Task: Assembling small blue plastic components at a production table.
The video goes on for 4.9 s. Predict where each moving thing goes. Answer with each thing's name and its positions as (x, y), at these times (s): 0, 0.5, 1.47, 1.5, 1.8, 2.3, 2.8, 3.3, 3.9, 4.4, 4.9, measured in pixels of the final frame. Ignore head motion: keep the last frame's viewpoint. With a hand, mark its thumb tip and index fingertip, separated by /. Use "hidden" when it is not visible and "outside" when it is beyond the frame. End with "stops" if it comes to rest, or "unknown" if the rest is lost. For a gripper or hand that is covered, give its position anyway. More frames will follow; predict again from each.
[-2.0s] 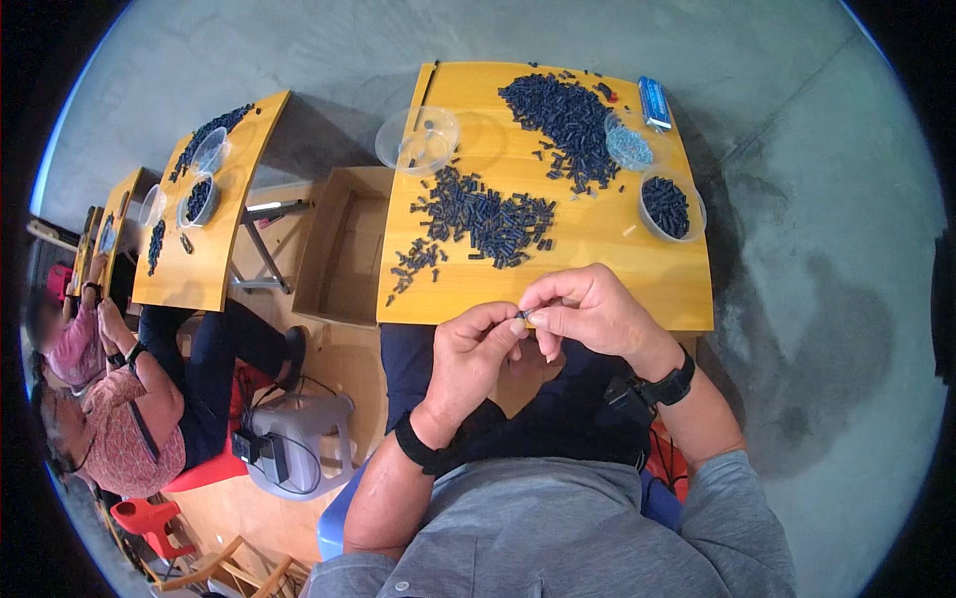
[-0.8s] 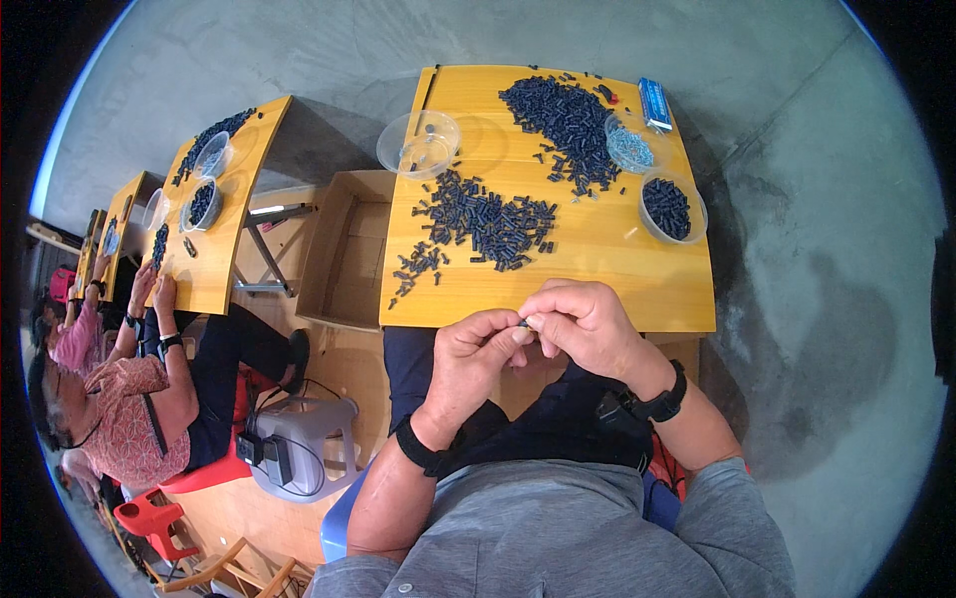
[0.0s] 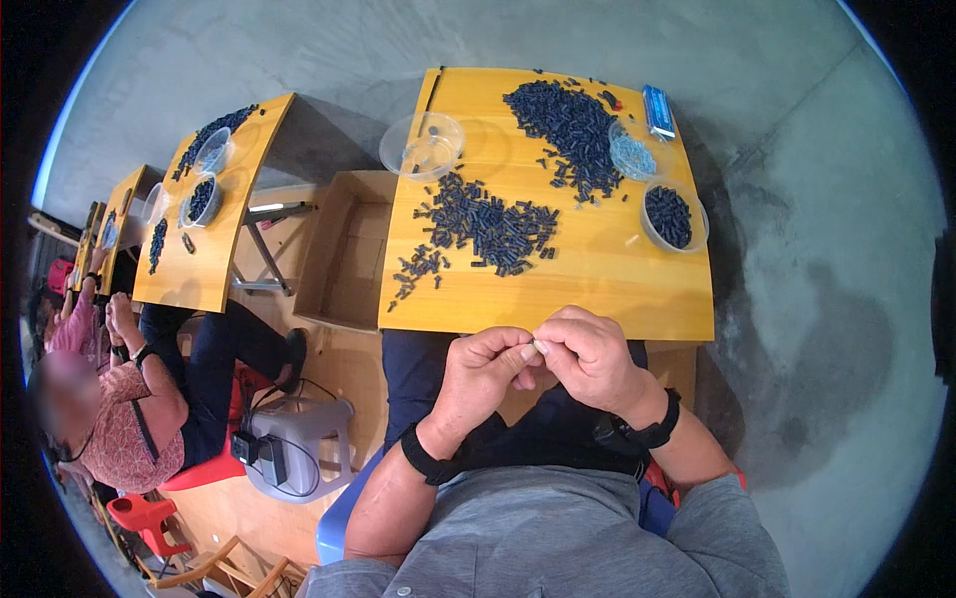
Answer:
dark blue plastic sleeve: (533, 344) (528, 339) (518, 330) (517, 330) (520, 330) (515, 331) (520, 334) (522, 340) (528, 341) stops
small dark blue plastic plug: hidden hidden (539, 263) (539, 263) (542, 287) (520, 325) (524, 332) hidden hidden hidden hidden
left hand: (532, 347)/(539, 350) (525, 350)/(535, 349) (510, 337)/(518, 330) (509, 336)/(518, 329) (513, 336)/(519, 330) (510, 339)/(516, 333) (514, 342)/(523, 335) (516, 343)/(529, 343) (526, 348)/(537, 347) (523, 345)/(534, 340) (524, 344)/(531, 335)
right hand: (544, 342)/(544, 339) (535, 357)/(531, 346) (544, 265)/(546, 262) (548, 263)/(550, 260) (552, 280)/(550, 283) (529, 316)/(523, 317) (535, 325)/(524, 321) (535, 331)/(525, 332) (540, 338)/(530, 335) (539, 329)/(525, 330) (552, 318)/(536, 314)

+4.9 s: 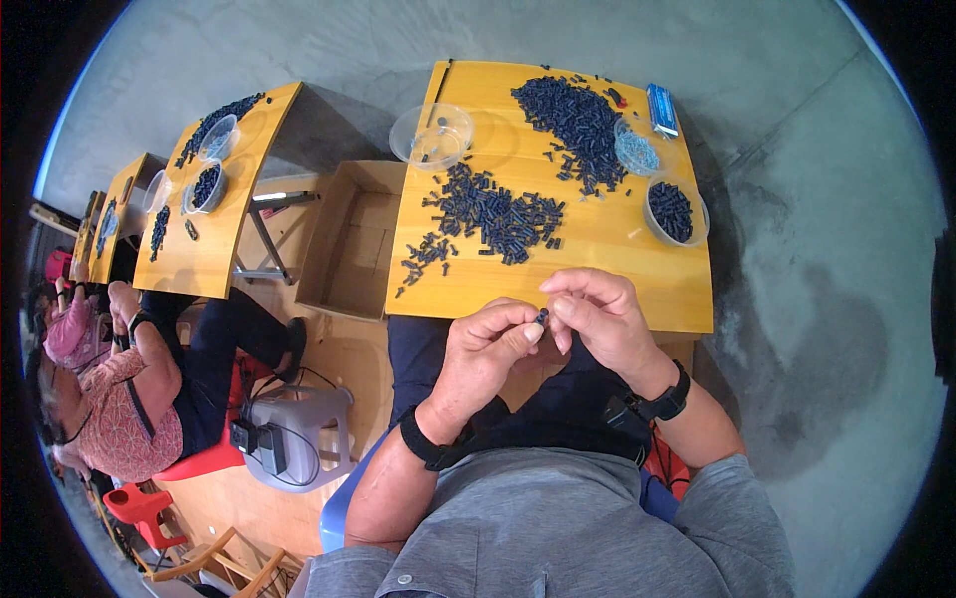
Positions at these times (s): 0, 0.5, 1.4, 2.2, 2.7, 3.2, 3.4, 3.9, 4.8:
dark blue plastic sleeve: hidden hidden hidden hidden hidden hidden hidden (532, 268) (525, 300)
left hand: (533, 328)/(540, 320) (541, 334)/(550, 328) (538, 340)/(555, 327) (534, 341)/(541, 325) (506, 327)/(505, 315) (490, 304)/(493, 301) (489, 302)/(491, 300) (495, 304)/(496, 296) (523, 315)/(527, 289)
right hand: (562, 302)/(547, 298) (557, 283)/(547, 352) (541, 302)/(553, 356) (544, 305)/(539, 347) (667, 206)/(677, 220) (539, 265)/(534, 257) (534, 263)/(528, 254) (537, 273)/(538, 269) (539, 294)/(526, 296)

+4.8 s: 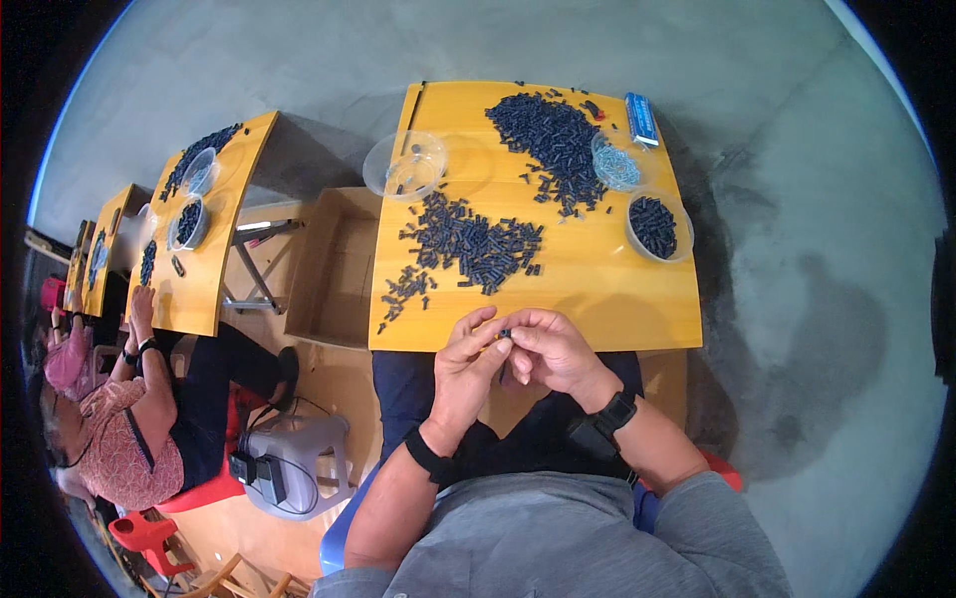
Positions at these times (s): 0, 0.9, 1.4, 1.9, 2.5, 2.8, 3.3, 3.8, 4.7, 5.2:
dark blue plastic sleeve: (505, 333) (496, 353) (493, 359) (492, 362) (487, 361) (489, 360) (491, 359) (486, 351) (507, 361) (509, 372)
tiny light blue insert: hidden hidden hidden hidden hidden hidden hidden hidden (521, 335) (516, 363)
left hand: (504, 348)/(507, 322) (495, 359)/(501, 357) (496, 367)/(500, 363) (495, 368)/(498, 364) (489, 367)/(493, 365) (490, 367)/(493, 365) (490, 364)/(495, 363) (487, 358)/(491, 351) (502, 370)/(507, 356) (512, 385)/(514, 369)
right hand: (518, 326)/(506, 329) (569, 226)/(567, 223) (570, 226)/(569, 225) (569, 228)/(570, 227) (564, 231)/(565, 226) (562, 231)/(560, 223) (568, 233)/(574, 234) (573, 243)/(572, 244) (539, 329)/(525, 331) (529, 360)/(518, 362)

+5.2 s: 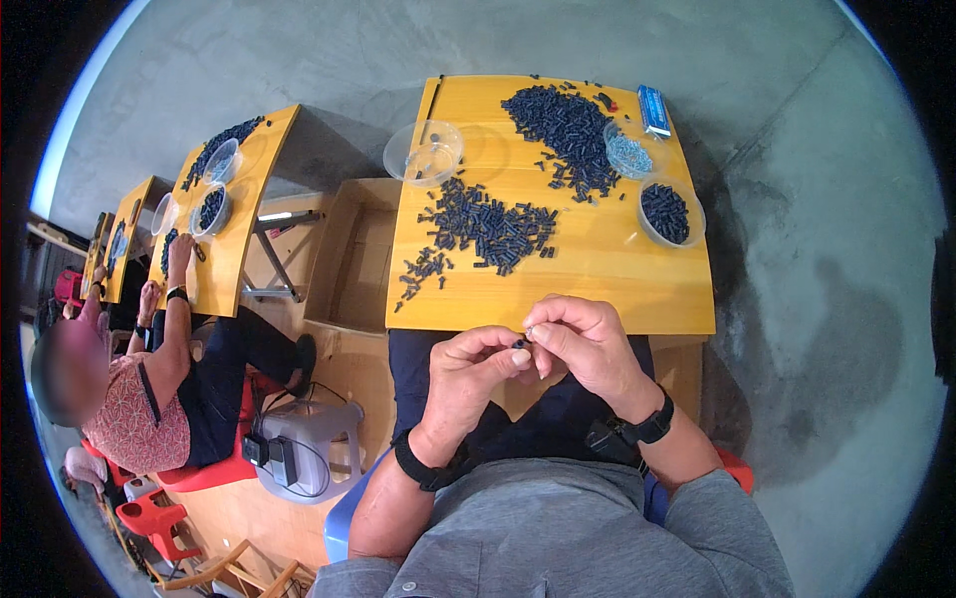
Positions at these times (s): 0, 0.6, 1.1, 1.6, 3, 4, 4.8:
small dark blue plastic plug: hidden hidden hidden hidden hidden (527, 294) (514, 338)
left hand: (522, 356)/(524, 341) (516, 350)/(523, 341) (517, 354)/(523, 343) (519, 351)/(529, 344) (530, 361)/(535, 360) (509, 348)/(517, 340) (509, 352)/(516, 341)
right hand: (539, 331)/(528, 333) (533, 336)/(523, 338) (533, 342)/(527, 337) (526, 346)/(525, 343) (518, 280)/(529, 278) (535, 293)/(534, 296) (527, 331)/(521, 334)

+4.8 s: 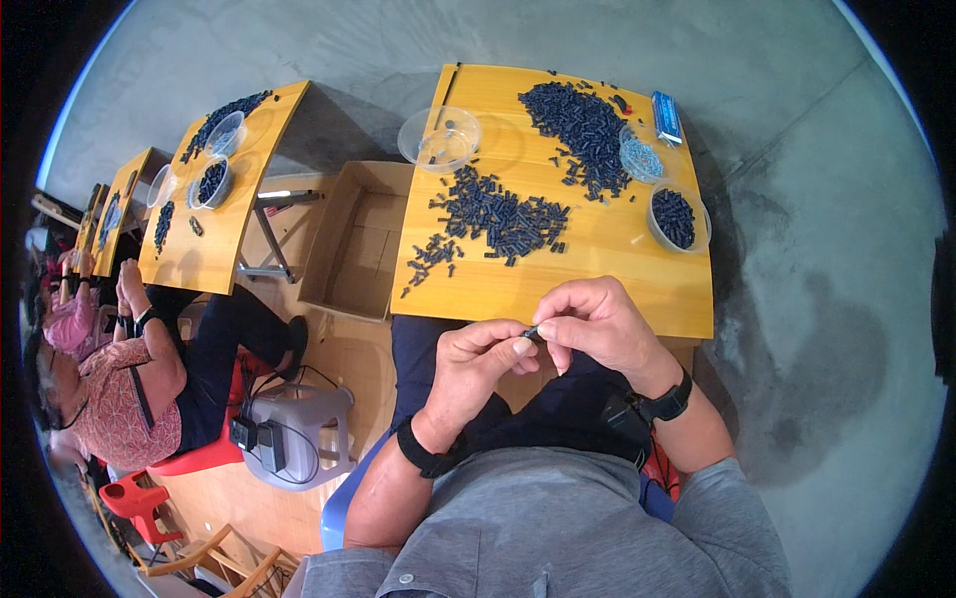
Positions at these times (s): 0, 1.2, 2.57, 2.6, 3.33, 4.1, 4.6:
dark blue plastic sleeve: (526, 335) (524, 341) (521, 338) (521, 338) (525, 343) (534, 330) (540, 322)
left hand: (524, 344)/(531, 334) (522, 349)/(529, 339) (520, 348)/(528, 336) (520, 348)/(529, 336) (523, 351)/(532, 340) (522, 339)/(536, 340) (536, 329)/(546, 321)

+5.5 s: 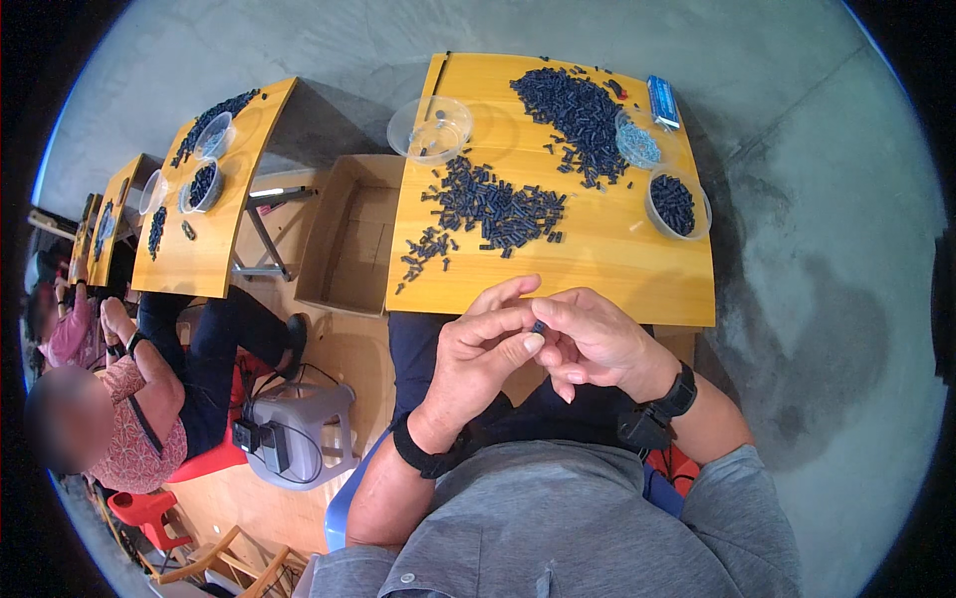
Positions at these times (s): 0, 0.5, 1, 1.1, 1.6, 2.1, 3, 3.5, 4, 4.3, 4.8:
left hand: (536, 343)/(542, 316) (534, 349)/(540, 330) (541, 355)/(550, 348) (538, 353)/(549, 344) (530, 340)/(538, 331) (532, 341)/(540, 331) (533, 340)/(538, 326) (541, 354)/(553, 345) (539, 364)/(548, 361) (526, 374)/(533, 369) (512, 340)/(510, 316)
right hand: (547, 295)/(535, 342) (546, 292)/(535, 358) (538, 309)/(553, 376) (541, 304)/(547, 375) (540, 313)/(527, 317) (536, 313)/(533, 327) (559, 290)/(543, 343) (544, 309)/(552, 377) (527, 331)/(544, 380) (520, 338)/(533, 386) (624, 243)/(625, 267)

